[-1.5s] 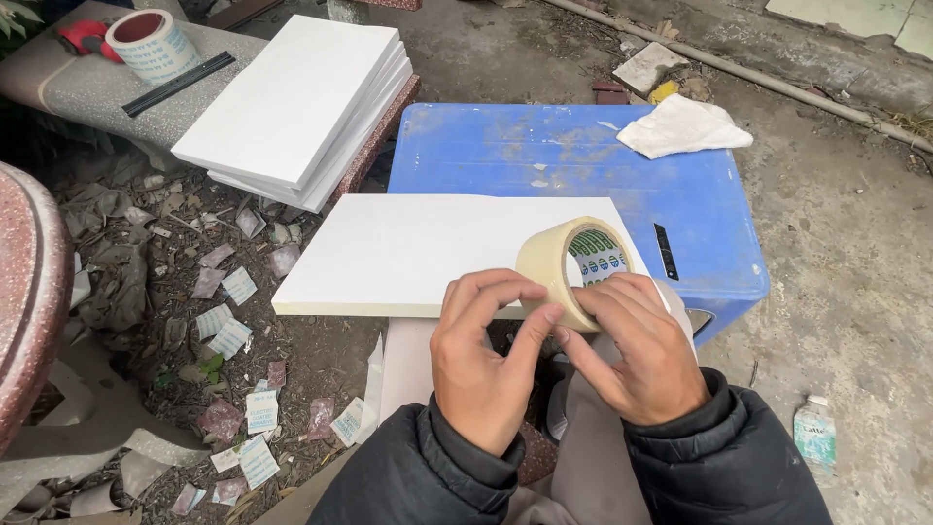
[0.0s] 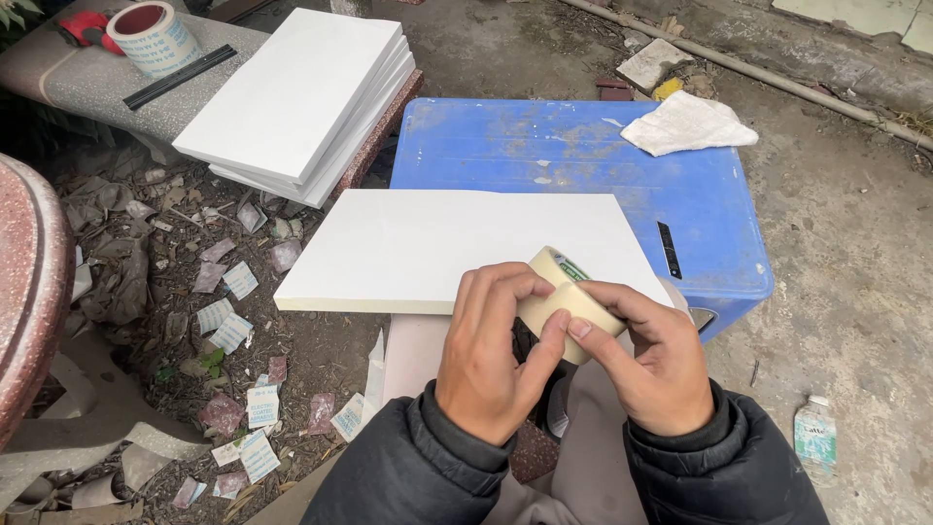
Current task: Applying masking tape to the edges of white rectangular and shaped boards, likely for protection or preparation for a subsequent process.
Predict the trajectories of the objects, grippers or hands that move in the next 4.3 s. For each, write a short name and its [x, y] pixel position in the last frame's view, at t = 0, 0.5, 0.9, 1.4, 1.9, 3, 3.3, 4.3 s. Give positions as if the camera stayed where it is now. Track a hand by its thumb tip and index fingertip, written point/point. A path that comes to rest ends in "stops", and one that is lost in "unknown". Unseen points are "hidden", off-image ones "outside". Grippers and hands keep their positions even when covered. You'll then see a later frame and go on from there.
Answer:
cream masking tape roll: [569, 300] [574, 275] [573, 275] [562, 283] [561, 289] [587, 341] [604, 330] [688, 263]
strip of masking tape: hidden hidden hidden hidden hidden [482, 330] [478, 329] [575, 284]
left hand: [552, 310]/[544, 292] [526, 314]/[518, 290] [530, 310]/[531, 300] [519, 310]/[519, 320] [526, 313]/[517, 294] [422, 308]/[410, 314] [396, 311]/[385, 318] [599, 328]/[536, 232]
right hand: [575, 325]/[572, 290] [580, 325]/[589, 281] [573, 334]/[585, 292] [565, 329]/[578, 292] [545, 336]/[558, 291] [553, 335]/[586, 345] [575, 331]/[611, 335] [616, 295]/[694, 315]

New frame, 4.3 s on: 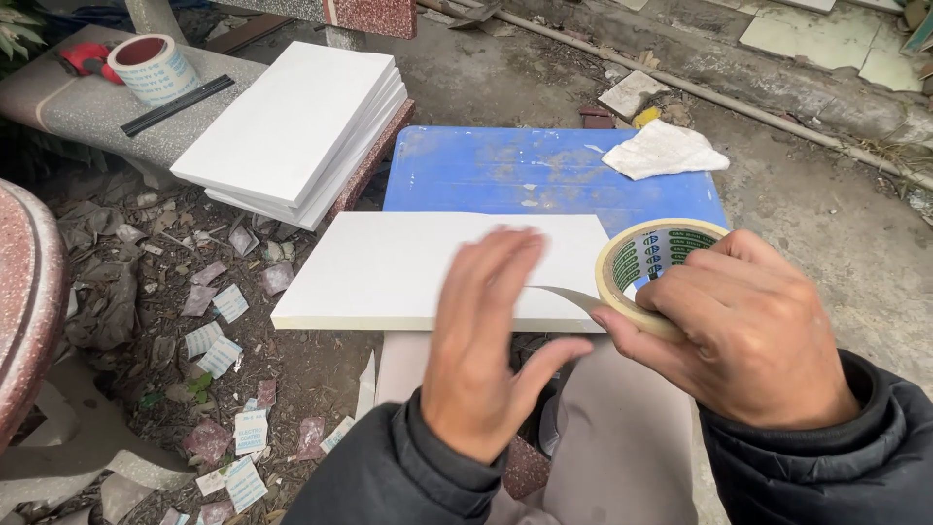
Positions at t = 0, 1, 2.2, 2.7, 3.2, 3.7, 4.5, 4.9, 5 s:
cream masking tape roll: [663, 277] [765, 250] [728, 269] stops
strip of masking tape: [561, 298] [499, 307] [611, 387] [593, 348] [592, 347] [589, 341] stops
left hand: [584, 338]/[524, 249] [506, 273]/[502, 248] [583, 403]/[613, 316] [548, 336]/[544, 332] [543, 336]/[539, 335] [542, 329]/[533, 338] [546, 328]/[540, 329] stops
right hand: [598, 307]/[670, 324] [750, 244]/[776, 251] [641, 370]/[650, 358] [642, 345]/[655, 330] [652, 335]/[663, 330] [648, 330]/[655, 332] stops

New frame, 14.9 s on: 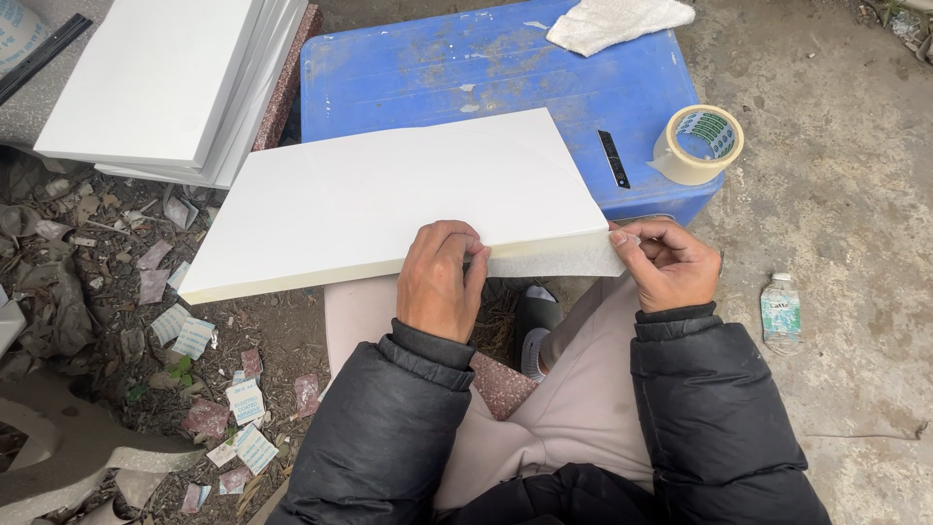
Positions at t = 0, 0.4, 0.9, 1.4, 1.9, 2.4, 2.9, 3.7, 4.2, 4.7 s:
left hand: [480, 252]/[478, 257] [480, 253]/[477, 259] [481, 252]/[478, 258] [479, 252]/[477, 257] [479, 250]/[477, 259] [478, 251]/[475, 256] [479, 259]/[488, 253] [514, 250]/[514, 247] stops

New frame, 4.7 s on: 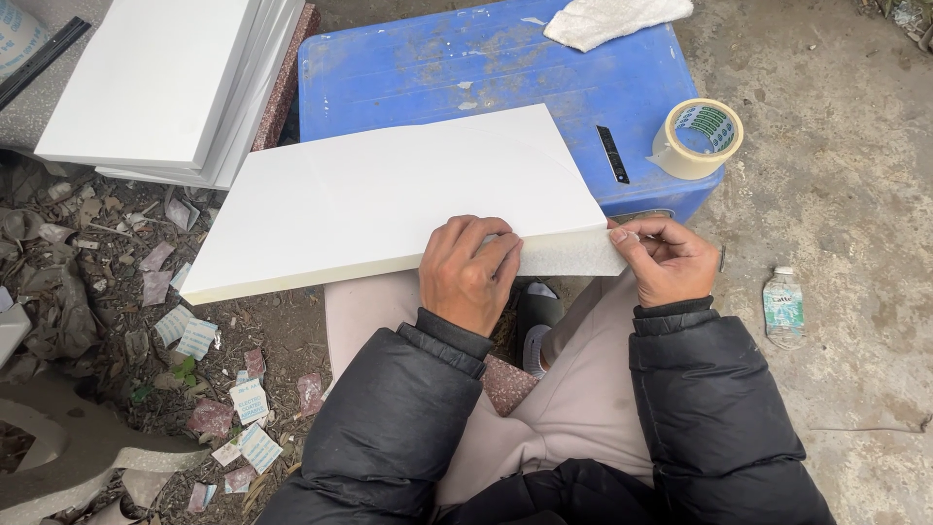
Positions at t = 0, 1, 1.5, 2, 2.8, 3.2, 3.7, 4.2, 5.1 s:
strip of masking tape: [554, 255] [560, 251] [563, 250] [570, 251] [577, 251] [578, 251] [580, 250] [585, 248] [597, 249]
left hand: [515, 243]/[515, 245] [528, 240]/[529, 240] [533, 239]/[533, 241] [540, 238]/[541, 237] [553, 237]/[554, 238] [555, 237]/[555, 238] [559, 235]/[560, 236] [566, 233]/[566, 235] [578, 232]/[580, 234]

